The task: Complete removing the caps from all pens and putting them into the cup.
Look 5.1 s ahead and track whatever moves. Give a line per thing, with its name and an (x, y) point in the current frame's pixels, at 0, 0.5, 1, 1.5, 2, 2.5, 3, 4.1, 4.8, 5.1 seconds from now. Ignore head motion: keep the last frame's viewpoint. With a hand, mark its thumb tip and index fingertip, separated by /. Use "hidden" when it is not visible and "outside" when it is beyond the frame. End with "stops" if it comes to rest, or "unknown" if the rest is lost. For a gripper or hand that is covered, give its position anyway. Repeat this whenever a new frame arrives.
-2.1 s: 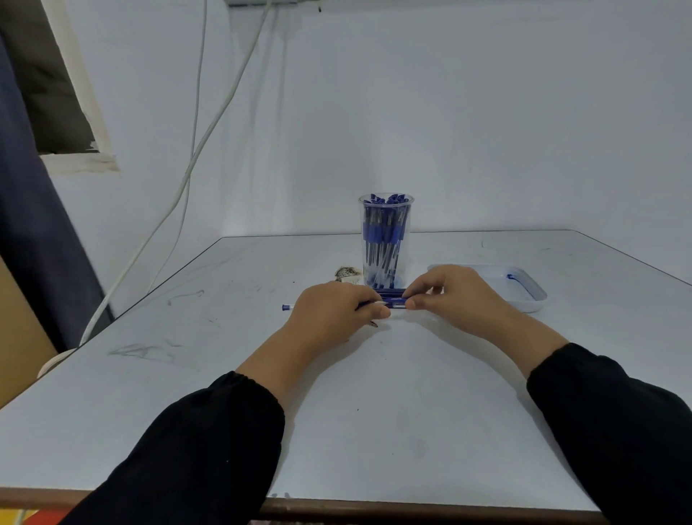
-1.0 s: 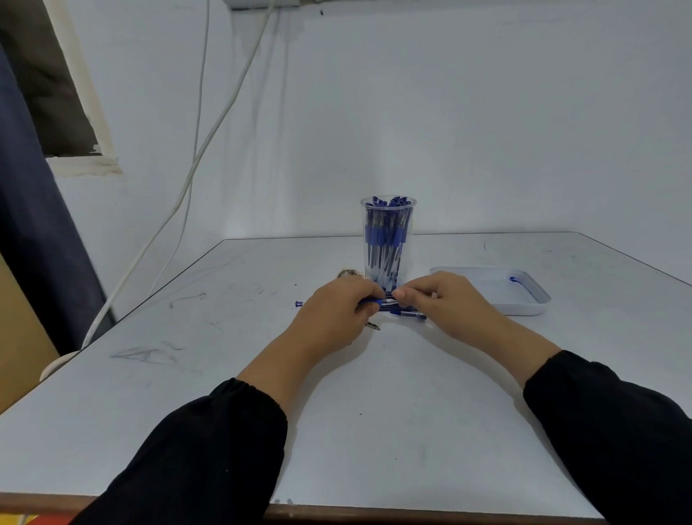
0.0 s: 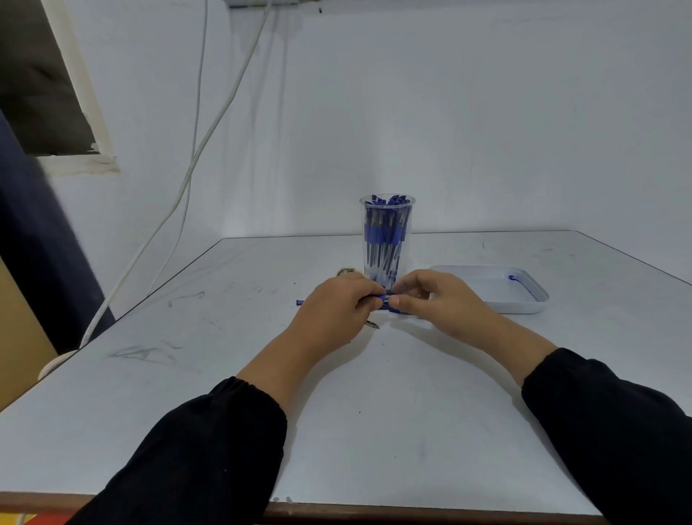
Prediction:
clear pen with blue grip: (347, 301) (347, 302) (346, 302) (337, 301) (326, 300) (328, 302) (336, 301) (309, 283) stops
small metal pen tip: (391, 297) (394, 301) (396, 298) (409, 290) (425, 290) (430, 319) stops
blue ink refill: hidden hidden hidden (391, 294) (380, 296) (382, 297) (391, 298) (401, 302) (390, 308) (391, 311)
left hand: (377, 295)/(387, 290) (377, 297)/(389, 291) (375, 297)/(386, 292) (365, 295)/(389, 284) (356, 288)/(381, 281) (359, 290)/(383, 279) (361, 295)/(377, 290) (332, 276)/(347, 271) stops
right hand: (388, 298)/(391, 295) (390, 302)/(389, 295) (398, 298)/(394, 295) (412, 291)/(406, 287) (429, 286)/(422, 284) (436, 314)/(419, 305) (414, 288)/(407, 281) (440, 282)/(431, 286) (417, 293)/(410, 295) (417, 291)/(408, 295)

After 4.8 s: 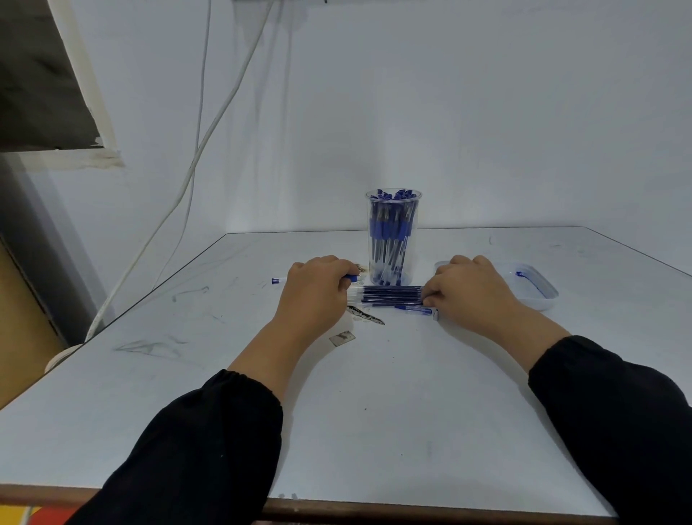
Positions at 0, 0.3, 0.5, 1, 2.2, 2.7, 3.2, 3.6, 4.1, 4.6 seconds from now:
clear pen with blue grip: (317, 279) (316, 280) (317, 279) (317, 280) (317, 280) (319, 281) (327, 283) (327, 284) (337, 285) (341, 284)
blue ink refill: hidden hidden hidden hidden hidden hidden hidden hidden (429, 269) (412, 280)
left hand: (342, 272)/(355, 268) (342, 272)/(356, 267) (341, 273)/(355, 268) (341, 273)/(355, 268) (341, 275)/(355, 270) (343, 277)/(358, 273) (353, 279)/(366, 276) (352, 280)/(367, 277) (364, 278)/(374, 271) (370, 277)/(379, 272)
right hand: (423, 289)/(416, 291) (423, 287)/(413, 291) (432, 283)/(419, 288) (426, 295)/(421, 293) (426, 292)/(420, 290) (467, 278)/(462, 279) (477, 293)/(467, 295) (478, 292)/(471, 297) (430, 269)/(417, 266) (417, 279)/(406, 278)

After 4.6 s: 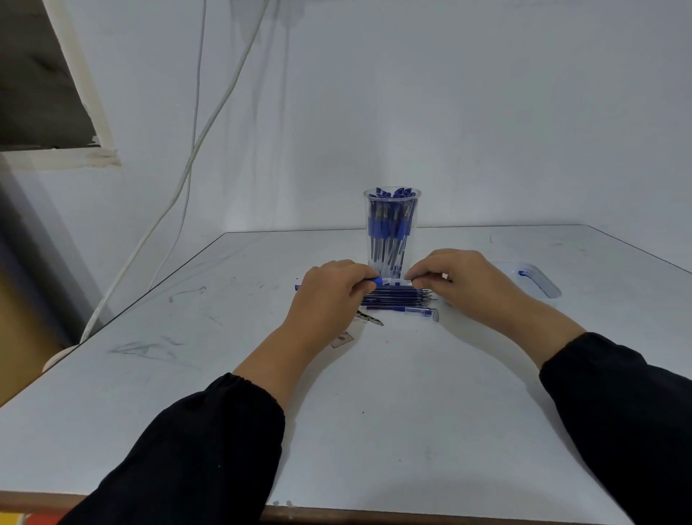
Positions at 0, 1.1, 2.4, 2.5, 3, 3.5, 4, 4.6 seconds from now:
small metal pen tip: (435, 315) (435, 315) (424, 281) (419, 277) (405, 282) stops
blue ink refill: (411, 280) (397, 276) hidden hidden hidden hidden hidden hidden
right hand: (416, 280)/(405, 278) (429, 267)/(425, 278) (423, 283)/(426, 278) (420, 278)/(422, 271) (410, 286)/(410, 278) (405, 270)/(402, 290) (400, 268)/(399, 289) (399, 279)/(400, 282)

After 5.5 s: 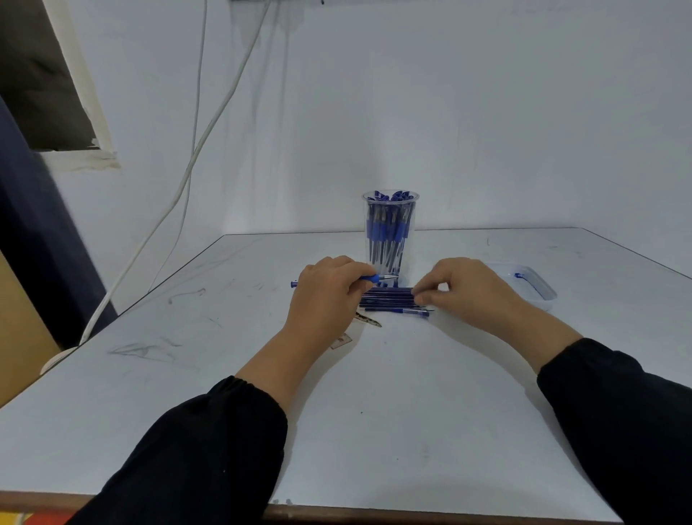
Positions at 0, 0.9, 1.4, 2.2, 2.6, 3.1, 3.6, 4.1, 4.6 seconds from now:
clear pen with blue grip: (341, 281) (338, 281) (344, 284) (353, 285) (356, 284) (365, 266) (445, 145) (390, 200) (384, 232)
blue and clear pen cap: (415, 312) (409, 310) (406, 287) (402, 283) (403, 282) (408, 255) (482, 122) (395, 164) hidden
left hand: (365, 278)/(374, 269) (363, 277)/(372, 268) (367, 280)/(377, 271) (374, 279)/(378, 268) (377, 279)/(382, 268) (382, 259)/(386, 256) (378, 228)/(351, 199) (398, 221)/(373, 203) (399, 222)/(372, 202)
right hand: (415, 292)/(410, 293) (412, 307)/(409, 306) (410, 291)/(415, 292) (408, 285)/(407, 279) (409, 286)/(408, 277) (409, 259)/(405, 249) (482, 126)/(487, 110) (398, 165)/(393, 157) (387, 180)/(388, 202)

